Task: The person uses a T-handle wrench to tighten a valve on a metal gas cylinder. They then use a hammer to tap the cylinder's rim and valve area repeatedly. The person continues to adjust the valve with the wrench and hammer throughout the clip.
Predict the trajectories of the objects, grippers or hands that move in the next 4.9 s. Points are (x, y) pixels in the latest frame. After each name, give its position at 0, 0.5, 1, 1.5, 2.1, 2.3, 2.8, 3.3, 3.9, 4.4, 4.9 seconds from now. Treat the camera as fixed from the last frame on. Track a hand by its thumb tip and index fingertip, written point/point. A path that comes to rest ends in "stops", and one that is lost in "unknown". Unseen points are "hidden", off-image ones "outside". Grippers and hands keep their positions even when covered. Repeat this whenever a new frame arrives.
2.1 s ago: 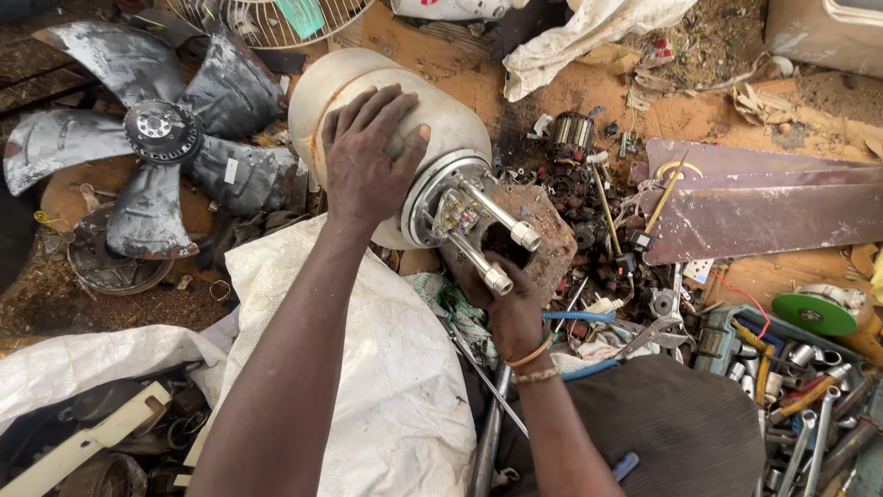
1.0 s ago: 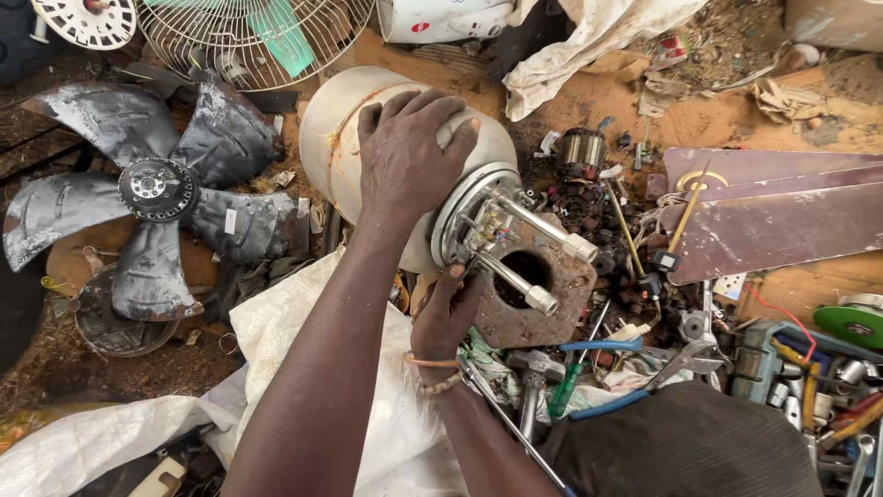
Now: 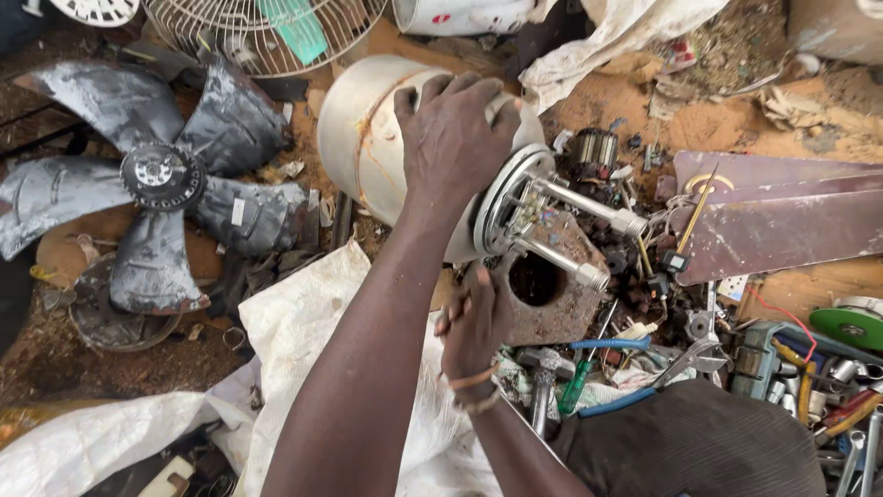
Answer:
silver metal cylinder with valve pipes: (432, 157) (430, 164) (424, 164) (424, 163) (423, 164) (422, 164) (419, 168) (420, 167) (425, 167) (442, 178) (441, 177)
orange-handled screwdriver: hidden (519, 266) (521, 268) (525, 265) (517, 263) (556, 282) hidden hidden (731, 229) hidden hidden
left hand: (511, 108)/(492, 86) (504, 116)/(487, 92) (502, 117)/(483, 93) (501, 119)/(483, 93) (501, 118)/(481, 96) (499, 119)/(480, 95) (497, 124)/(476, 98) (498, 121)/(479, 96) (500, 123)/(481, 98) (490, 140)/(467, 115) (492, 139)/(469, 115)
right hand: (490, 266)/(474, 286) (502, 236)/(518, 226) (498, 241)/(517, 222) (502, 242)/(525, 224) (506, 246)/(521, 231) (535, 254)/(532, 250) (536, 204)/(544, 192) (527, 210)/(542, 198) (697, 209)/(692, 204) (525, 233)/(532, 216) (532, 224)/(533, 210)

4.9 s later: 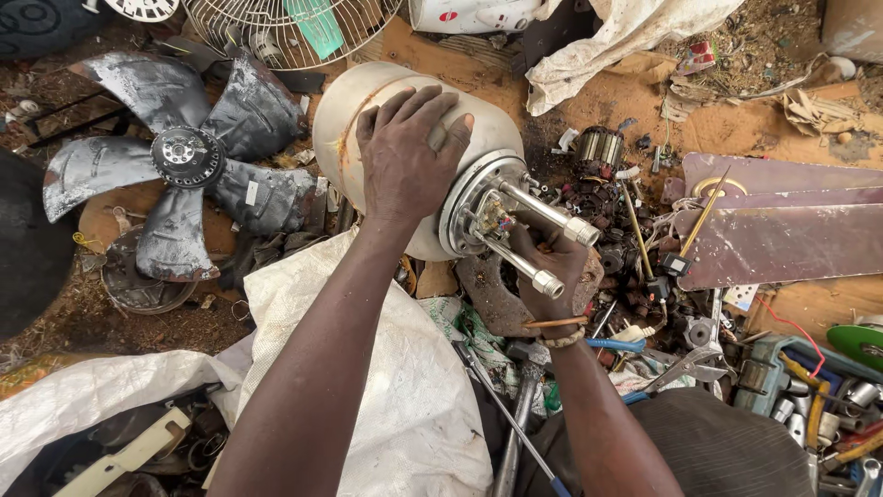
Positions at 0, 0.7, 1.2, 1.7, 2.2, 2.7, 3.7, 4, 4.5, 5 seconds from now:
silver metal cylinder with valve pipes: (421, 160) (417, 158) (394, 170) (402, 161) (395, 180) (395, 172) (394, 162) stops
orange-handled screwdriver: hidden (676, 362) (503, 210) hidden hidden hidden hidden (637, 263) (536, 203) (525, 171)
left hand: (468, 124)/(451, 102) (474, 125)/(457, 99) (453, 132)/(435, 102) (468, 134)/(453, 102) (437, 158)/(422, 131) (473, 243)/(465, 223) (462, 259)/(443, 237) (461, 265)/(437, 257) (469, 266)/(456, 258) (466, 265)/(456, 262)
right hand: (509, 211)/(512, 197) (745, 303)/(706, 289) (566, 106)/(604, 8) (608, 300)/(607, 295) (512, 238)/(521, 226) (496, 245)/(490, 241) (521, 271)/(519, 254) (622, 235)/(608, 189) (535, 224)/(535, 203) (518, 186)/(540, 161)

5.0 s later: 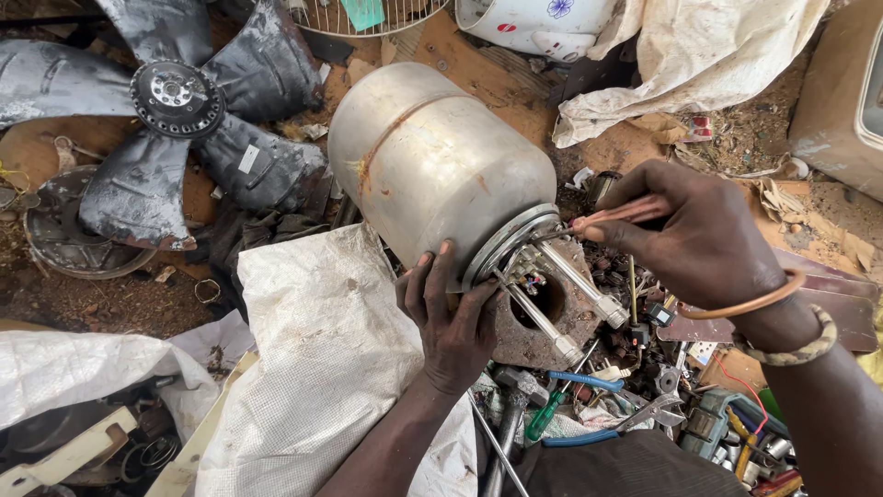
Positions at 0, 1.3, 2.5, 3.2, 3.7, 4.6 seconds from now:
orange-handled screwdriver: (604, 218) (575, 180) (595, 242) (586, 240) (595, 243) (588, 284)
left hand: (500, 293)/(492, 289) (493, 289)/(496, 285) (499, 290)/(498, 278) (491, 292)/(494, 283) (490, 292)/(496, 279) (488, 309)/(479, 285)
right hand: (596, 232)/(619, 211) (560, 163)/(584, 145) (618, 222)/(629, 221) (602, 224)/(610, 224) (603, 221)/(628, 215) (609, 280)/(595, 283)

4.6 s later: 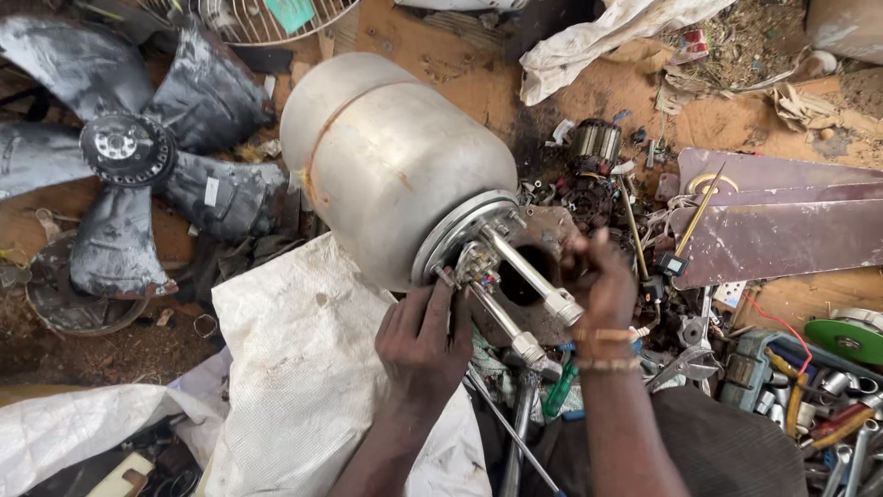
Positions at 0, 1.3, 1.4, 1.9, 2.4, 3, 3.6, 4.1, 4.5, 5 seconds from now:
silver metal cylinder with valve pipes: (402, 168) (440, 171) (446, 171) (467, 158) (467, 159) (454, 164) (404, 174) (394, 178) stops
orange-handled screwdriver: (579, 246) hidden hidden hidden hidden hidden (509, 248) (542, 271) hidden hidden
left hand: (462, 297)/(446, 275) (467, 267)/(467, 239) (472, 265)/(474, 233) (491, 237)/(491, 209) (490, 245)/(497, 214) (492, 254)/(494, 218) (495, 275)/(487, 252) (494, 298)/(486, 287) (489, 300)/(485, 289) (471, 203)/(468, 164)
right hand: (600, 237)/(586, 243) (505, 303)/(479, 300) (506, 303)/(481, 309) (493, 284)/(484, 289) (506, 268)/(509, 281) (578, 282)/(569, 283) (531, 261)/(504, 234) (537, 249)/(529, 237) (531, 299)/(538, 251) (510, 295)/(528, 263)

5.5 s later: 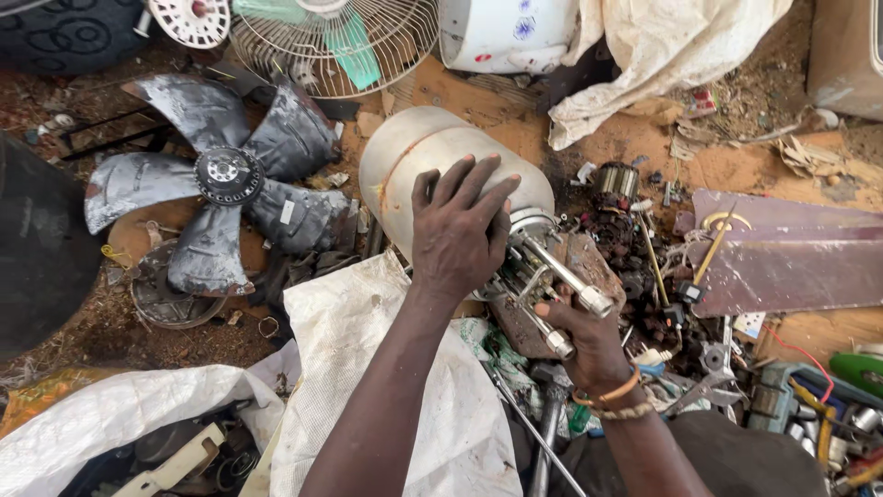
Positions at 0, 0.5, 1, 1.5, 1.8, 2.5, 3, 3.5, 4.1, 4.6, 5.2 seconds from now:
silver metal cylinder with valve pipes: (458, 197) (456, 199) (456, 195) (455, 209) (453, 207) (445, 191) (433, 189) (450, 188) (464, 197) stops
orange-handled screwdriver: hidden hidden hidden (650, 298) (571, 234) (526, 175) (514, 187) (492, 125) (481, 115) (479, 109) (483, 106)
blue T-handle socket wrench: (555, 460) (555, 460) (555, 460) (555, 460) (555, 460) (555, 460) (555, 460) (555, 460) (742, 473) outside outside
left hand: (504, 207)/(514, 179) (502, 209)/(515, 180) (497, 204)/(505, 170) (497, 192)/(495, 155) (523, 207)/(495, 155) (527, 217)/(495, 166) (501, 216)/(476, 174) (499, 159)/(491, 171) (491, 143)/(495, 155) (490, 131)/(488, 146) (491, 136)/(479, 152)
right hand: (543, 310)/(559, 286) (534, 301)/(546, 269) (547, 300)/(558, 285) (631, 324)/(637, 292) (582, 239)/(585, 232) (509, 129)/(531, 132) (479, 111)/(508, 121) (673, 186)/(665, 181) outside/(741, 481) outside (516, 348)/(509, 338)

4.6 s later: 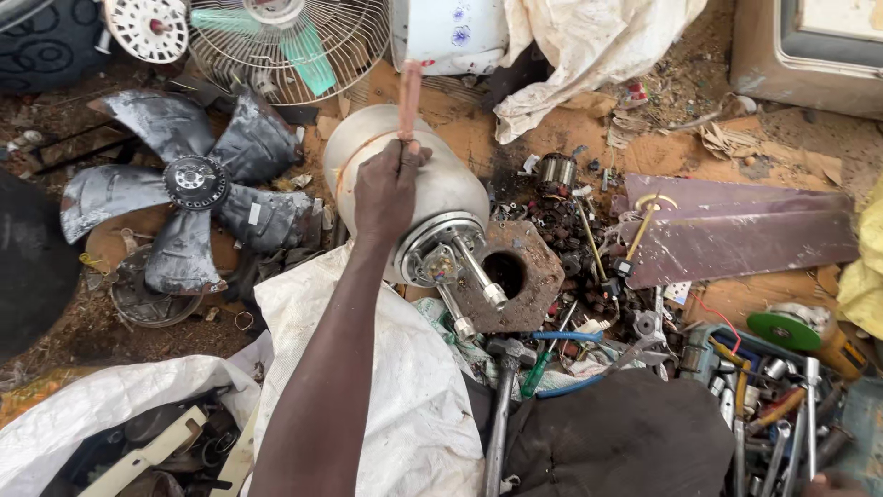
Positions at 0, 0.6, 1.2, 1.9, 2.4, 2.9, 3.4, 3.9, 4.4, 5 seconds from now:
silver metal cylinder with valve pipes: (407, 193) (405, 191) (405, 182) (395, 189) (377, 185) (380, 186) (379, 173) (375, 181) (387, 176) (392, 178)
orange-handled screwdriver: (408, 116) (414, 112) (418, 110) (383, 95) (440, 149) (426, 154) (414, 157) (404, 160) (429, 93) (457, 130)
blue T-handle socket wrench: (811, 439) (777, 427) (777, 427) (777, 427) hidden hidden hidden hidden hidden hidden
left hand: (417, 135)/(421, 147) (421, 138)/(415, 152) (419, 135)/(417, 141) (387, 115)/(392, 126) (462, 193)/(461, 179) (411, 149)/(410, 135) (421, 155)/(415, 135) (424, 157)/(412, 136) (439, 167)/(411, 138) (469, 192)/(425, 139)
right hand: (810, 437)/(819, 442) (457, 321)/(456, 315) (541, 257)/(528, 275) (460, 380)/(475, 349) (456, 178)/(468, 124) (367, 136)/(381, 120) (373, 153)/(393, 149) (398, 125)/(412, 161) outside/(433, 51) (447, 22)/(452, 77)

